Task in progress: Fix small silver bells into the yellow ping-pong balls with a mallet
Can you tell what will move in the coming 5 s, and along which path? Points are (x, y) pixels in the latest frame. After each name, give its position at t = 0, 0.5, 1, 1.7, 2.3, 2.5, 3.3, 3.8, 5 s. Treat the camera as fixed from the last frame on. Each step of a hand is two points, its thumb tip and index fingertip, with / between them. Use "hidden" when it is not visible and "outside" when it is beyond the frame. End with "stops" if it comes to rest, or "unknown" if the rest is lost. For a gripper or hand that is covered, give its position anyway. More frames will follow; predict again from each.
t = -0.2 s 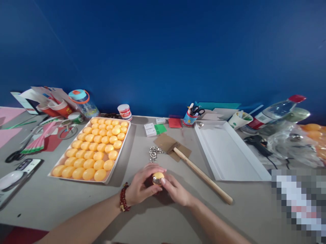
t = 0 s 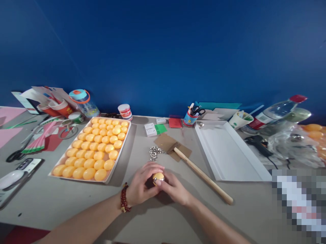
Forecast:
left hand: (190, 188)/(193, 174) (189, 187)/(193, 173) (190, 190)/(194, 175) (187, 183)/(191, 169) (187, 182)/(191, 170) (188, 183)/(193, 172) (186, 179)/(192, 169) (184, 177)/(191, 168) (186, 179)/(191, 167)
right hand: (186, 180)/(184, 183) (184, 180)/(185, 186) (184, 182)/(188, 188) (189, 180)/(183, 175) (189, 178)/(186, 177) (188, 180)/(186, 176) (190, 178)/(184, 173) (191, 174)/(186, 175) (191, 170)/(187, 175)

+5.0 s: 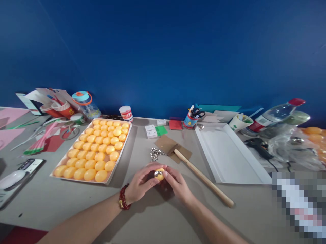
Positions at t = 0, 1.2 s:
yellow ping-pong ball with silver bells: (159, 174) (158, 183)

